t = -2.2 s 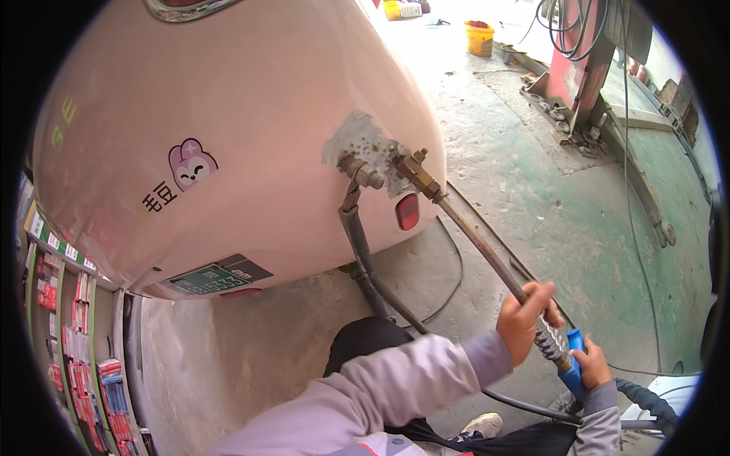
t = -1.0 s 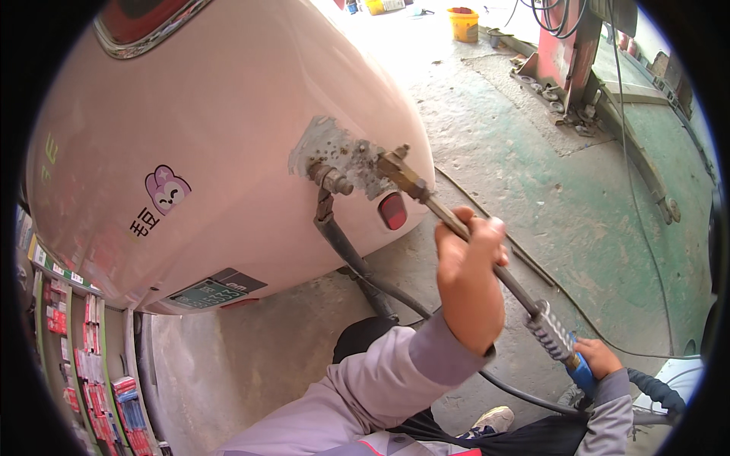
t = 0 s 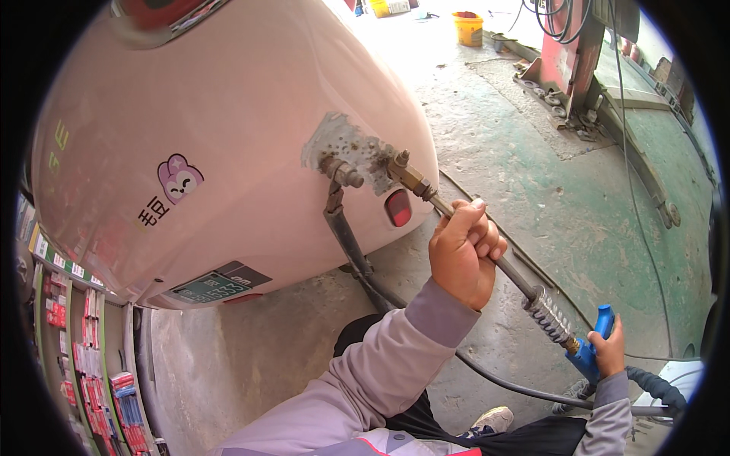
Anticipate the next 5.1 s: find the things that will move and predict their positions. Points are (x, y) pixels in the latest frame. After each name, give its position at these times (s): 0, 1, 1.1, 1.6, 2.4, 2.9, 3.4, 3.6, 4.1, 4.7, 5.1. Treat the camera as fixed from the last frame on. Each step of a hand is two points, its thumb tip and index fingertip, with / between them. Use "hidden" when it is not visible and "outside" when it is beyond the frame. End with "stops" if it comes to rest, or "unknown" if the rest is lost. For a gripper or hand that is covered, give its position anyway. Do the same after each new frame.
slide hammer dent puller with blue handle: (502, 262) (498, 264) (498, 264) (496, 264) (502, 254) (510, 253) (518, 257) stops
left hand: (476, 202)/(466, 231) (466, 204)/(457, 230) (466, 203)/(457, 230) (469, 203)/(458, 230) (463, 197)/(463, 219) (442, 197)/(475, 200) (447, 201)/(477, 203) (448, 200)/(478, 204) (446, 197)/(475, 201) (540, 263)/(551, 283) (548, 250)/(550, 271)

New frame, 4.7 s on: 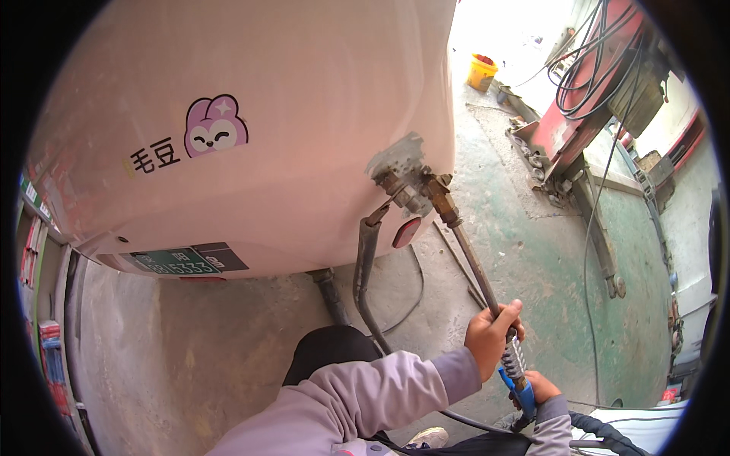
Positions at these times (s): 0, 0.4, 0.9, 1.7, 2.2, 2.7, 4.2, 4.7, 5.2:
slide hammer dent puller with blue handle: (488, 296) (487, 300) (483, 292) (485, 297) (474, 300) (485, 304) (481, 308) stops
left hand: (516, 308)/(521, 325) (524, 298)/(522, 316) (509, 278)/(510, 304) (423, 215)/(461, 263) (469, 222)/(470, 256) (499, 263)/(486, 270) (485, 267)/(473, 283) stops
right hand: (517, 379)/(511, 384) (522, 378)/(513, 379) (522, 377)/(513, 377) (539, 367)/(563, 356) (532, 366)/(552, 356) (541, 369)/(558, 360) (541, 378)/(561, 364) stops

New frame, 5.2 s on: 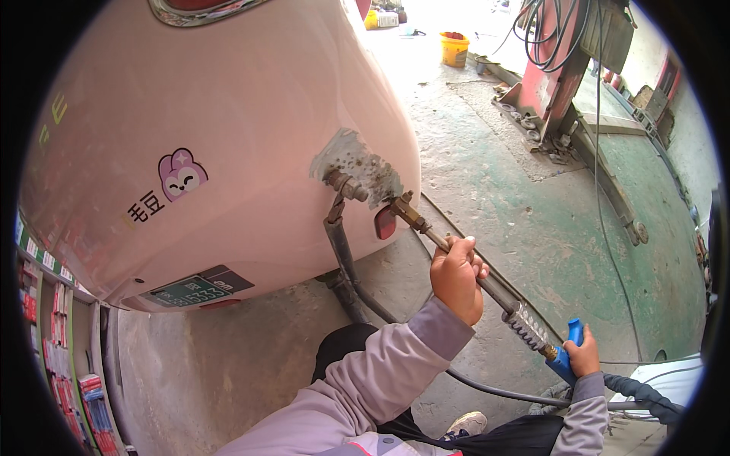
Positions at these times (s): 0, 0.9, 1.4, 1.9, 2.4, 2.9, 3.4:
slide hammer dent puller with blue handle: (486, 283) (484, 282) (482, 284) (478, 284) (482, 297) (472, 288) (475, 283)
left hand: (469, 239)/(459, 256) (466, 235)/(457, 256) (474, 251)/(482, 266) (493, 265)/(507, 289) (531, 304)/(541, 322) (525, 299)/(540, 316) (516, 282)/(534, 304)
right hand: (568, 344)/(587, 325) (563, 345)/(581, 324) (563, 344)/(580, 325) (564, 343)/(580, 327) (571, 340)/(582, 326) (558, 337)/(571, 327) (552, 334)/(567, 328)

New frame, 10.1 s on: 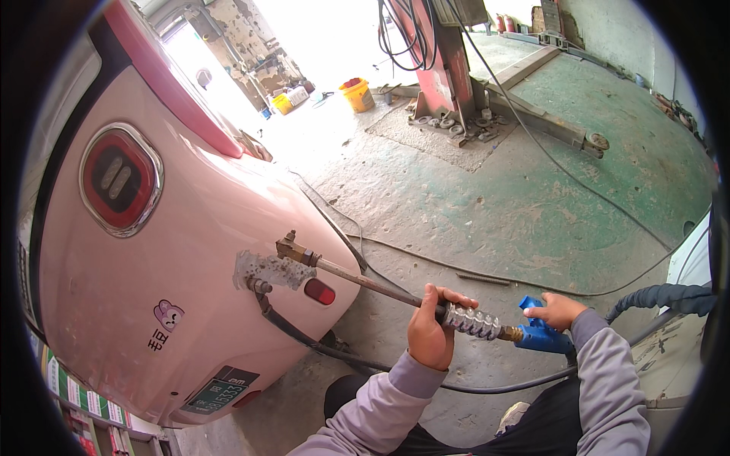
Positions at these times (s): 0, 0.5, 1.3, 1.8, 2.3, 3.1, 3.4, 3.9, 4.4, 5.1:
slide hammer dent puller with blue handle: (419, 302) (418, 301) (431, 292) (459, 258) (469, 256) (473, 280) (469, 286) (464, 287) (460, 286) (453, 294)
right hand: (526, 312)/(548, 303) (523, 321)/(546, 304) (532, 326)/(548, 299) (561, 281)/(566, 274) (587, 268)/(595, 251) (590, 278)/(606, 256) (583, 280)/(600, 257) (580, 281)/(597, 259) (586, 282)/(605, 256) (583, 284)/(603, 260)

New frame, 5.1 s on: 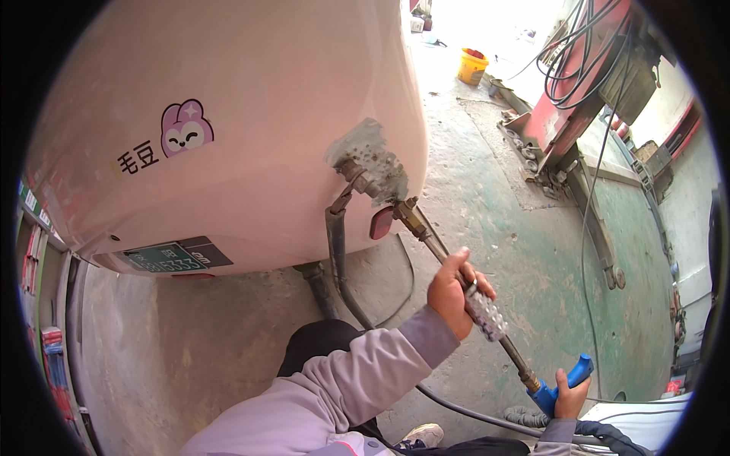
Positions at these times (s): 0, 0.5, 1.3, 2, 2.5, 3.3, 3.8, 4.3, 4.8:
left hand: (469, 257)/(474, 283) (503, 297)/(507, 313) (447, 239)/(445, 261) (446, 229)/(443, 261) (480, 246)/(466, 256) (470, 253)/(457, 249) (467, 248)/(454, 245) (479, 274)/(485, 279) (495, 298)/(497, 319)
right hand: (561, 373)/(581, 367) (558, 371)/(575, 369) (539, 371)/(549, 375) (549, 365)/(557, 369) (550, 368)/(560, 371) (528, 381)/(546, 368) (522, 378)/(537, 369) (520, 379)/(533, 371) (520, 380)/(532, 374)

